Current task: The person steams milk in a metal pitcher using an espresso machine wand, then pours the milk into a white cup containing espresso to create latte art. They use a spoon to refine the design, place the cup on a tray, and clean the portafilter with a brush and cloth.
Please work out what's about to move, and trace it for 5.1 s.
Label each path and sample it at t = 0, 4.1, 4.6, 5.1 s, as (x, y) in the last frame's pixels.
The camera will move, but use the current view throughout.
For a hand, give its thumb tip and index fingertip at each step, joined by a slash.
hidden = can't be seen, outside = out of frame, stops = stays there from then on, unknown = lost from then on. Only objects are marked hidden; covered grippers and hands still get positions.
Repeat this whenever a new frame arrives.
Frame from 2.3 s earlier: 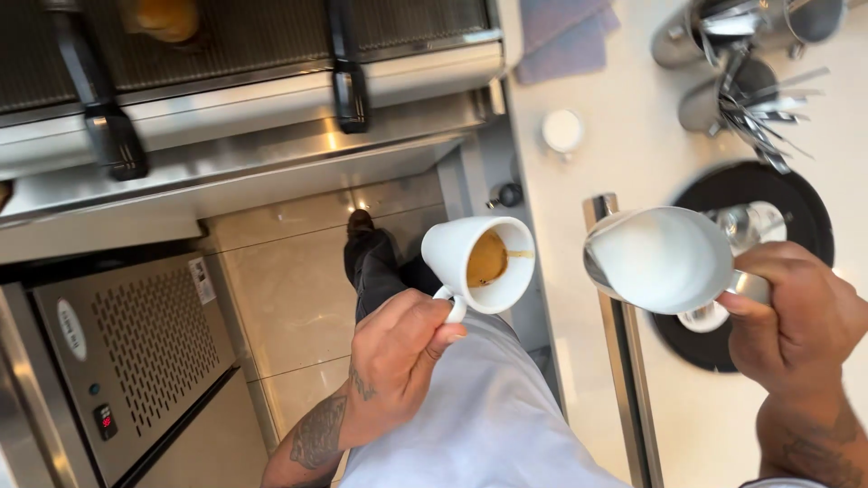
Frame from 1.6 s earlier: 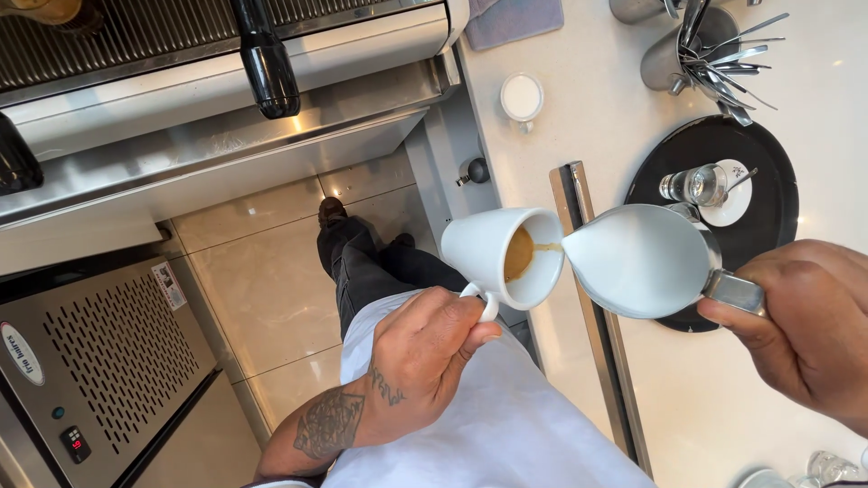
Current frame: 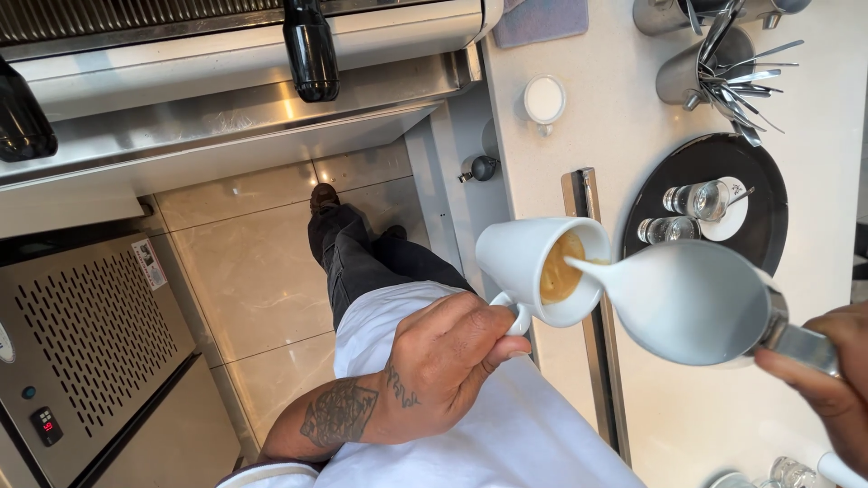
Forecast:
tall white cup: (542, 268) (569, 256) (578, 244) (582, 212)
steel milk pitcher: (689, 302) hidden hidden (767, 169)
left hand: (517, 346)/(511, 328) (536, 321)/(533, 301) (541, 308)/(541, 289) (518, 264)/(523, 264)

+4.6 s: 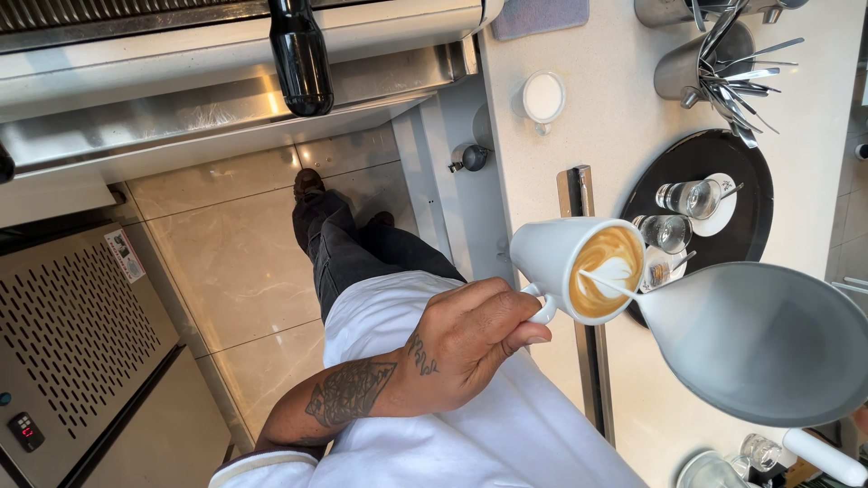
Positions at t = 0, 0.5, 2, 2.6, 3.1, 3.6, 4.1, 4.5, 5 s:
tall white cup: (578, 267) (563, 242) (737, 321) (809, 285) (770, 235) (756, 216) (754, 214) (754, 213) (747, 212)
steel milk pitcher: hidden (759, 171) (606, 98) stops
left hand: (538, 335)/(537, 312) (517, 296)/(521, 290) (777, 304)/(748, 309) (777, 214)/(793, 219) (721, 210)/(731, 209) (722, 201)/(733, 200) (742, 172)/(761, 181) (815, 184)/(859, 196) (619, 255)/(589, 254)

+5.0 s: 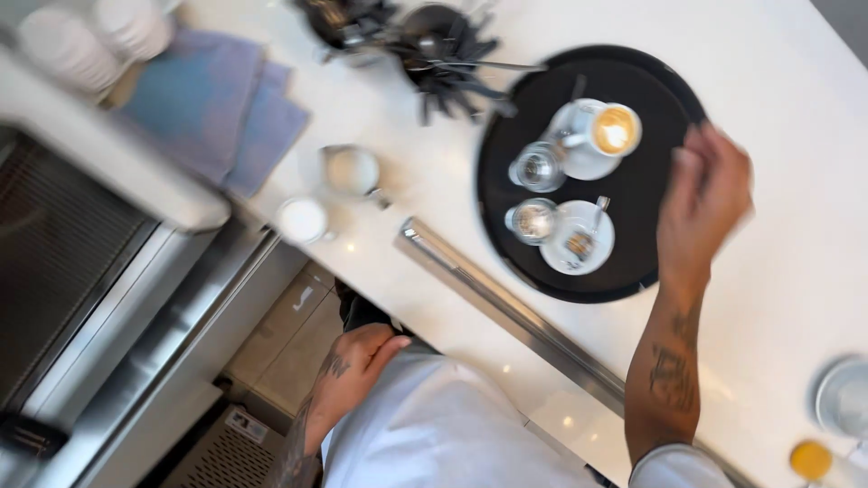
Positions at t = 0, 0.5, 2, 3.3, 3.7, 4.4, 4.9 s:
steel milk pitcher: (351, 172) (351, 172) (351, 172) (320, 219) (309, 224) (297, 231) (304, 216)
small glass espresso jug: hidden outside (97, 478) (162, 379) (156, 375) (147, 372) (144, 373)
left hand: (404, 340)/(371, 361) (152, 455)/(156, 446) (139, 449)/(142, 436) (186, 383)/(186, 374) (183, 380)/(184, 371) (180, 378)/(177, 368) (179, 378)/(176, 368)
right hand: (694, 151)/(709, 129) outside/(118, 472) (173, 457)/(127, 409) (318, 223)/(345, 213) (307, 228)/(330, 212) (300, 233)/(324, 214) (327, 212)/(357, 213)

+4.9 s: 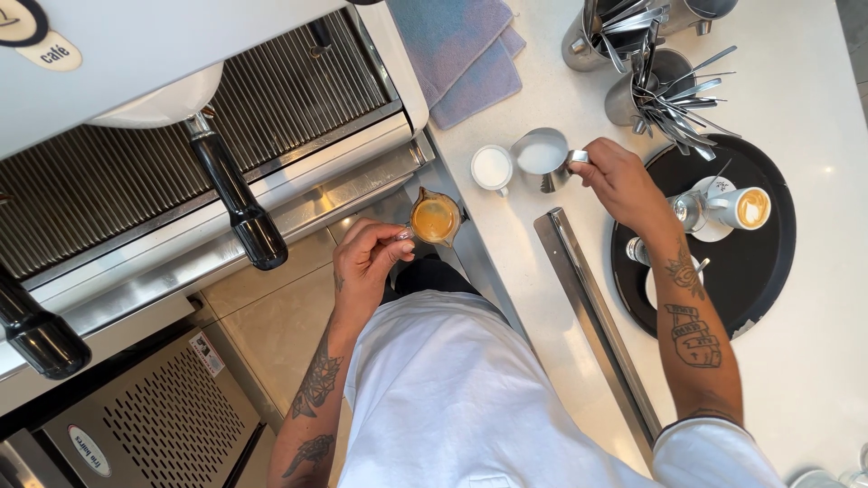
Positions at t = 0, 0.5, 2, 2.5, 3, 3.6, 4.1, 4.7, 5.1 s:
steel milk pitcher: (542, 159) (567, 128) stops
small white cup: (491, 168) (491, 168) (491, 168) (491, 168) (491, 168) (491, 168) (497, 167) (436, 226) (266, 392)
small glass espresso jug: (434, 218) (469, 208) (535, 176) (532, 169) (525, 180) (579, 191) (578, 187) stops
left hand: (408, 243)/(405, 233) (445, 235)/(441, 224) (435, 242)/(432, 222) (423, 242)/(423, 224) (417, 244)/(417, 226) (472, 216)/(457, 179) (503, 190)/(497, 137) (452, 253)/(419, 219) (285, 426)/(223, 421)
right hand: (572, 163)/(587, 176) (595, 179)/(613, 152) (528, 201)/(552, 157) (529, 196)/(547, 150) (526, 206)/(540, 158) (565, 206)/(603, 178) (569, 215)/(614, 181) (543, 198)/(550, 178) (342, 297)/(332, 289)

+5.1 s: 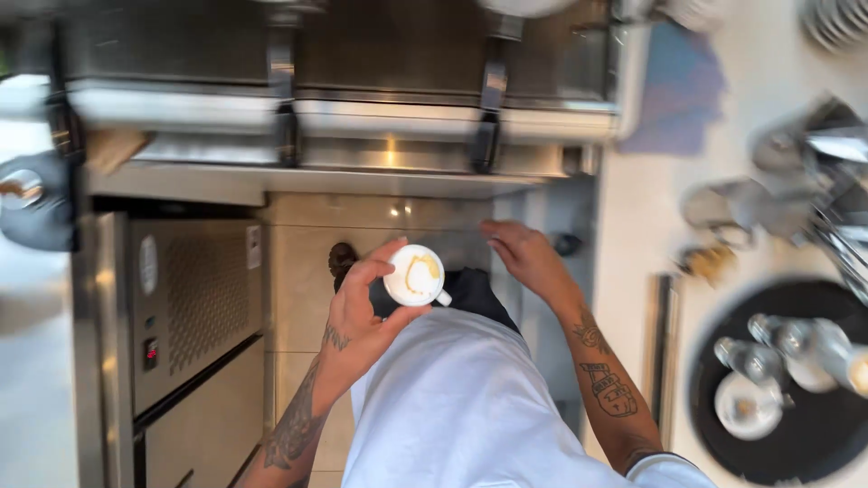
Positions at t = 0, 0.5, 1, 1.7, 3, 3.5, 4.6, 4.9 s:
small white cup: (414, 275) outside outside outside outside outside (350, 269) (561, 268)
left hand: (429, 309)/(391, 274) outside outside outside outside outside (350, 310)/(314, 258) (555, 303)/(545, 258)
right hand: (486, 240)/(480, 229) outside outside outside outside outside (456, 294)/(456, 280) (664, 356)/(672, 354)

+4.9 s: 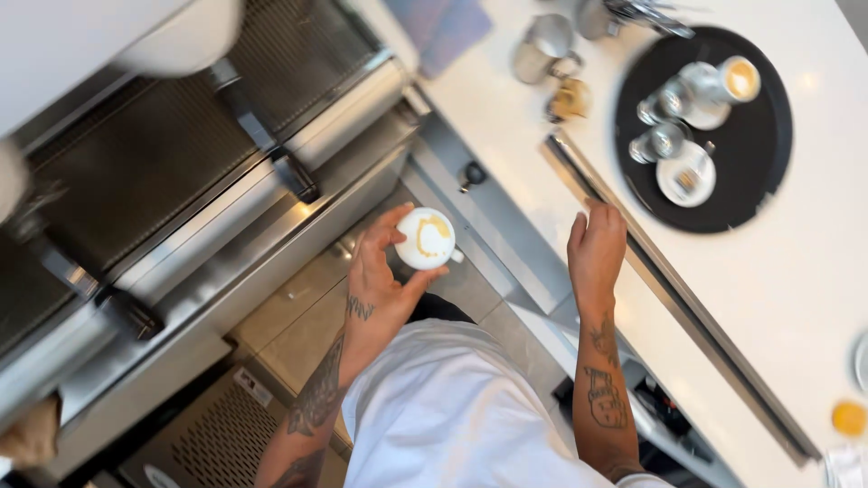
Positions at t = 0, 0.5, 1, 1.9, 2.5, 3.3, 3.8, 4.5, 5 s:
small white cup: (426, 239) (517, 103) (517, 86) stops
thin metal latte art pen: hidden (568, 141) (593, 131) (542, 97) (541, 99) (548, 93) (549, 91) (560, 85) (529, 91)
left hand: (446, 268)/(403, 245) (517, 136)/(501, 101) (527, 119)/(504, 84) (506, 151)/(483, 113) (506, 148)/(484, 111) (505, 147)/(483, 111) (503, 145)/(481, 111) stops
right hand: (583, 216)/(588, 208) (581, 161)/(587, 148) (586, 125)/(584, 128) (533, 93)/(533, 95) (529, 95)/(529, 101) (537, 89)/(535, 96) (536, 87)/(535, 96) (545, 83)/(544, 91) (512, 90)/(514, 91)

